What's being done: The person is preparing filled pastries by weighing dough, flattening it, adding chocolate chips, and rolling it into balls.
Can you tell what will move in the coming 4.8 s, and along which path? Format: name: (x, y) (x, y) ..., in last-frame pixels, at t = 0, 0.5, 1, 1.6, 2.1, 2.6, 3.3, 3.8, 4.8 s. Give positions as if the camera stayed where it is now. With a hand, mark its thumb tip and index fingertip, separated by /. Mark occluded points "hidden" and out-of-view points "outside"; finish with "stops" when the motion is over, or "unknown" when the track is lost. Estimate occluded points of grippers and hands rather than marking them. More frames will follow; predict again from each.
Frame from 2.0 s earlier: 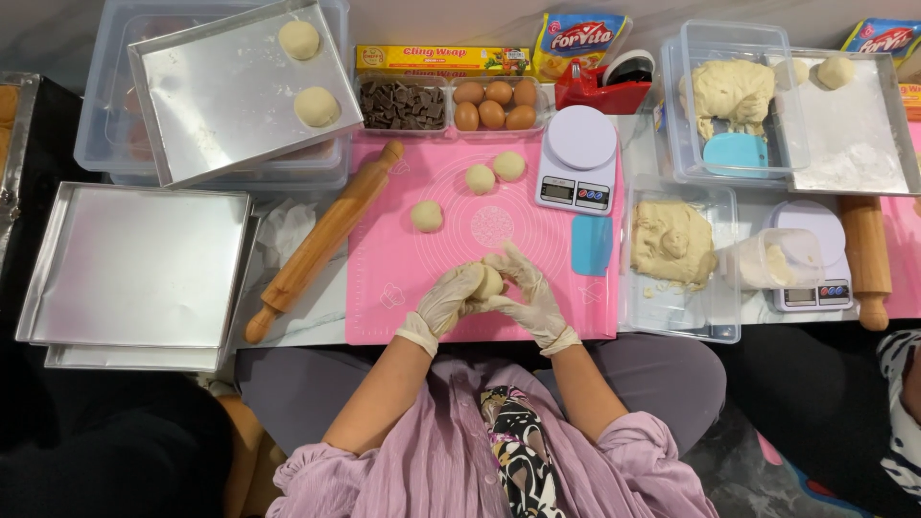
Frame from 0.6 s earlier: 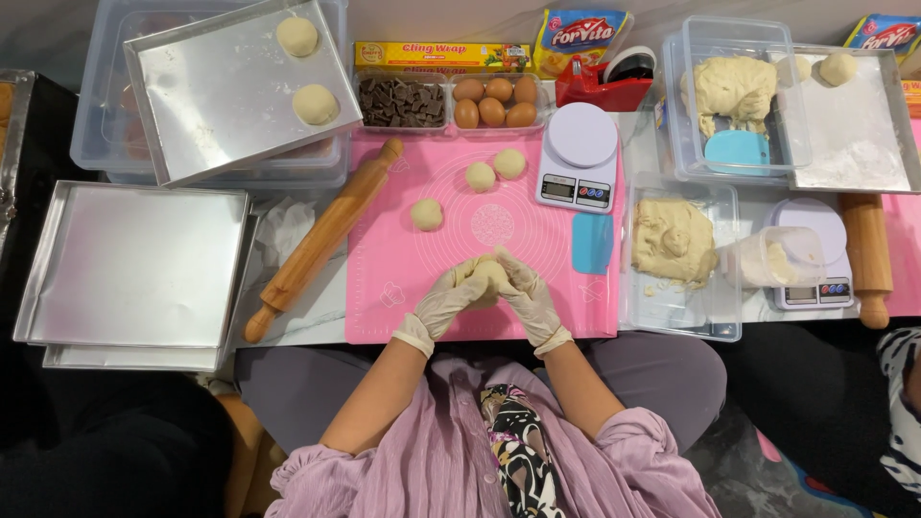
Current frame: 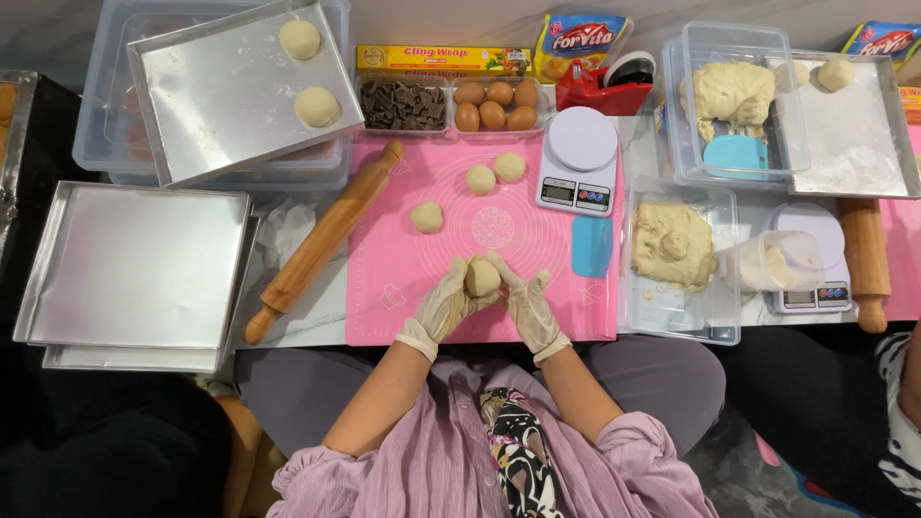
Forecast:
pale dough ball: (482, 278) (483, 267) (342, 150) (259, 62) (258, 49) (255, 46) stops
left hand: (461, 258)/(483, 257) (453, 252)/(479, 242) (323, 128)/(345, 114) (244, 42)/(226, 51) (257, 36)/(254, 33) (236, 49)/(212, 20) (247, 68)/(229, 27) (272, 68)/(234, 28) (389, 228)/(391, 212)
right hand: (550, 272)/(494, 252) (547, 270)/(511, 244) (515, 269)/(522, 251) (522, 272)/(520, 259) (519, 271)/(517, 261) (519, 271)/(517, 261) (520, 270)/(515, 261) (520, 270)/(516, 262) (522, 261)/(521, 266)

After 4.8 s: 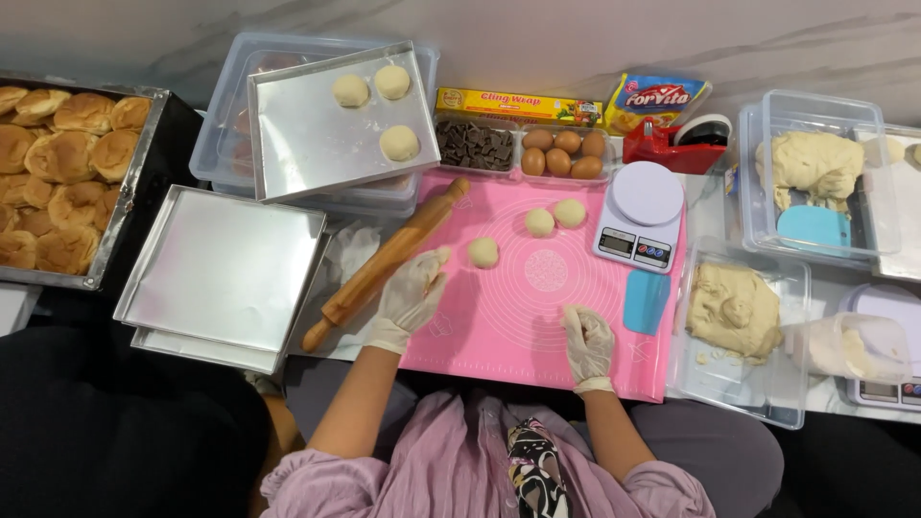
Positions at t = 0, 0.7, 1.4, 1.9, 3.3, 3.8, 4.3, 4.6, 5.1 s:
pale dough ball: (484, 252) (505, 286) (526, 311) (520, 316) stops
left hand: (440, 270)/(444, 255) (444, 284)/(435, 258) (519, 326)/(524, 291) (522, 339)/(522, 293) (523, 340)/(524, 295) (522, 339)/(524, 295) (520, 340)/(522, 296) (521, 339)/(521, 297) (505, 325)/(506, 287)
right hand: (565, 313)/(563, 318) (488, 298)/(510, 264) (527, 325)/(540, 306) (528, 322)/(535, 313) (529, 325)/(535, 318) (530, 324)/(535, 318) (529, 323)/(535, 318) (532, 328)/(538, 317) (525, 325)/(546, 295)

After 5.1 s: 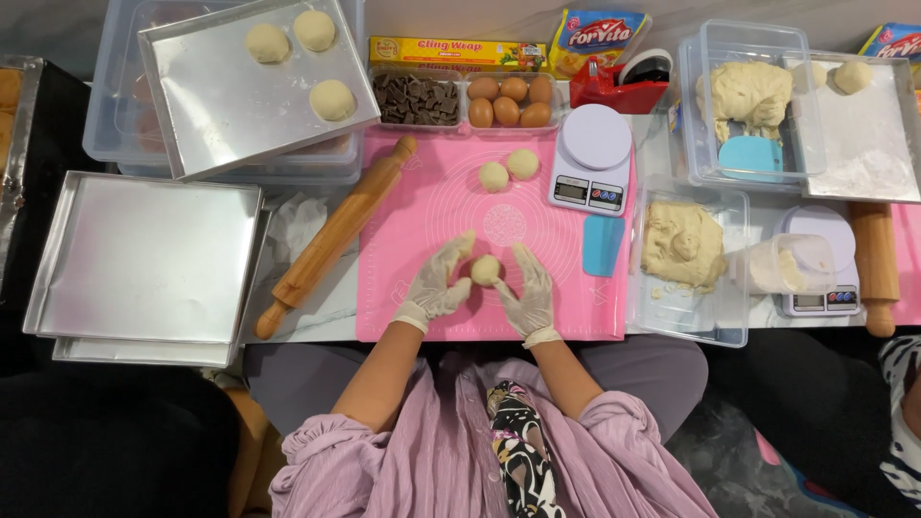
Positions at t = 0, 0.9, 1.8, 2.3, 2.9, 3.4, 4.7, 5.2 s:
pale dough ball: (485, 269) (506, 257) (522, 265) (531, 271) hidden hidden hidden hidden
left hand: (472, 282)/(470, 243) (419, 238)/(407, 222) (421, 238)/(408, 220) (421, 240)/(408, 221) (422, 241)/(410, 220) (423, 242)/(412, 221) stops
right hand: (492, 280)/(511, 248) (495, 261)/(497, 237) (507, 262)/(509, 246) (512, 270)/(515, 258) (491, 268)/(485, 255) (503, 288)/(501, 269) (500, 291)/(495, 273) (511, 278)/(513, 260)

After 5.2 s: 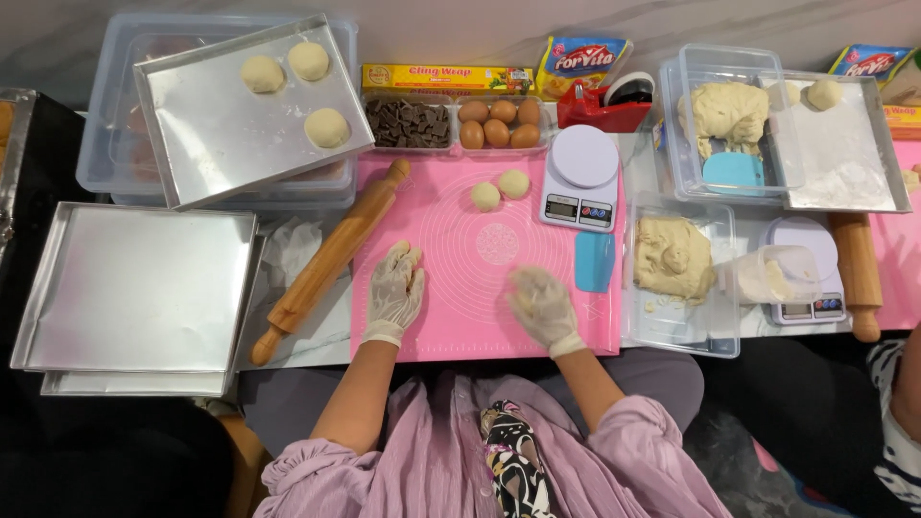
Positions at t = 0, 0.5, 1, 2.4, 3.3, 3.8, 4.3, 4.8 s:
pale dough ball: hidden hidden (525, 273) (486, 287) (465, 290) (472, 296) (478, 294) (483, 296)
left hand: (422, 265)/(414, 243) (424, 268)/(417, 245) (427, 269)/(422, 247) (427, 272)/(423, 253) (446, 267)/(472, 261) (452, 266)/(482, 263) stops
right hand: (506, 297)/(508, 280) (523, 268)/(527, 252) (500, 270)/(516, 245) (464, 303)/(493, 247) (490, 295)/(497, 276) (485, 291)/(485, 297) (491, 287)/(487, 284) (492, 290)/(491, 290)

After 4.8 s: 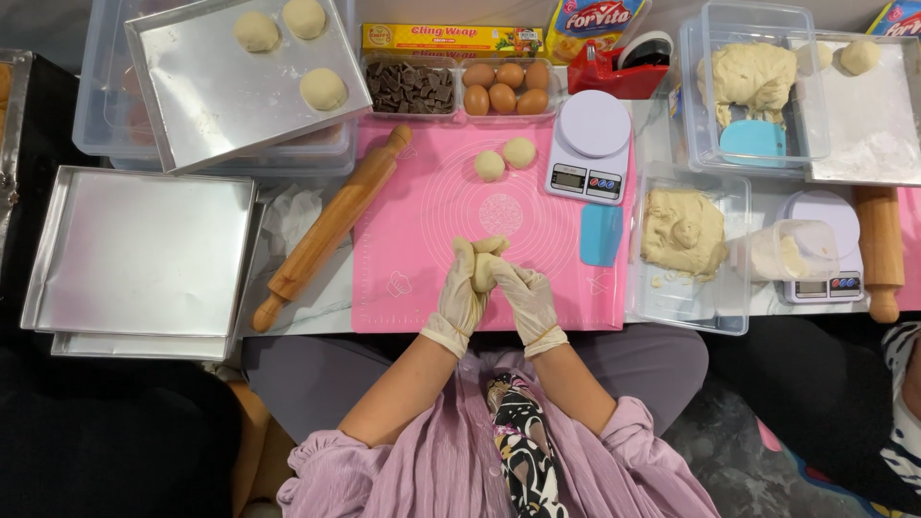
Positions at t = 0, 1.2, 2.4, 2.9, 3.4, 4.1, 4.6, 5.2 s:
pale dough ball: (485, 270) (483, 272) (489, 271) (496, 275) (507, 278) (503, 269) stops
left hand: (458, 243)/(491, 238) (455, 243)/(493, 242) (455, 238)/(503, 230) (452, 239)/(506, 234) (458, 241)/(521, 251) (488, 260)/(516, 239) (485, 252)/(517, 234) (479, 253)/(508, 231)
right hand: (494, 264)/(493, 265) (497, 265)/(494, 273) (488, 298)/(507, 254) (475, 304)/(496, 245) (471, 307)/(498, 252) (527, 273)/(533, 266) (515, 277)/(526, 267) (500, 289)/(530, 244)

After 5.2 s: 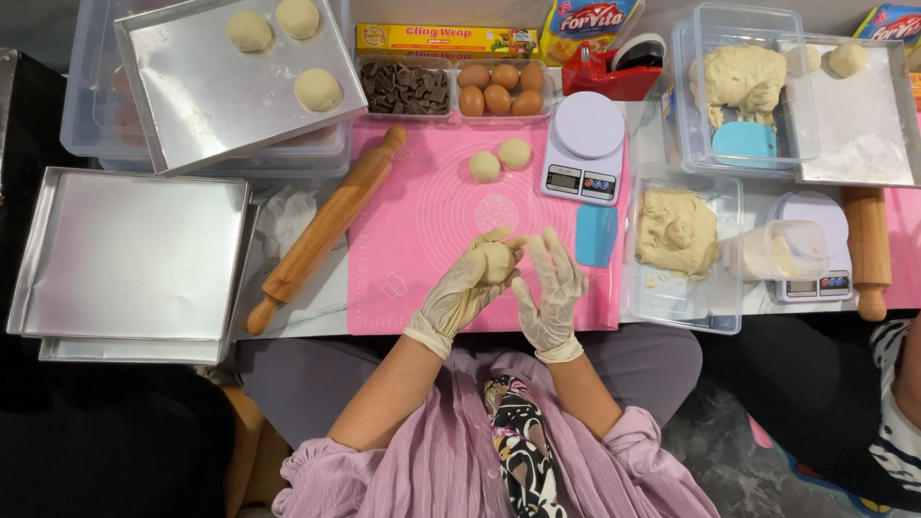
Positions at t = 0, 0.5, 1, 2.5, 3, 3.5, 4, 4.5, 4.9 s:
left hand: (474, 252)/(503, 230) (468, 244)/(497, 231) (462, 230)/(512, 222) (461, 244)/(495, 236) (464, 243)/(498, 233) (461, 243)/(493, 228) (462, 244)/(492, 232) (465, 243)/(496, 230) (456, 241)/(502, 236)
right hand: (496, 289)/(526, 243) (480, 282)/(503, 242) (475, 301)/(503, 243) (491, 268)/(500, 268) (496, 272)/(506, 271) (506, 266)/(510, 259) (497, 271)/(501, 264) (494, 270)/(501, 266) (491, 265)/(495, 235)

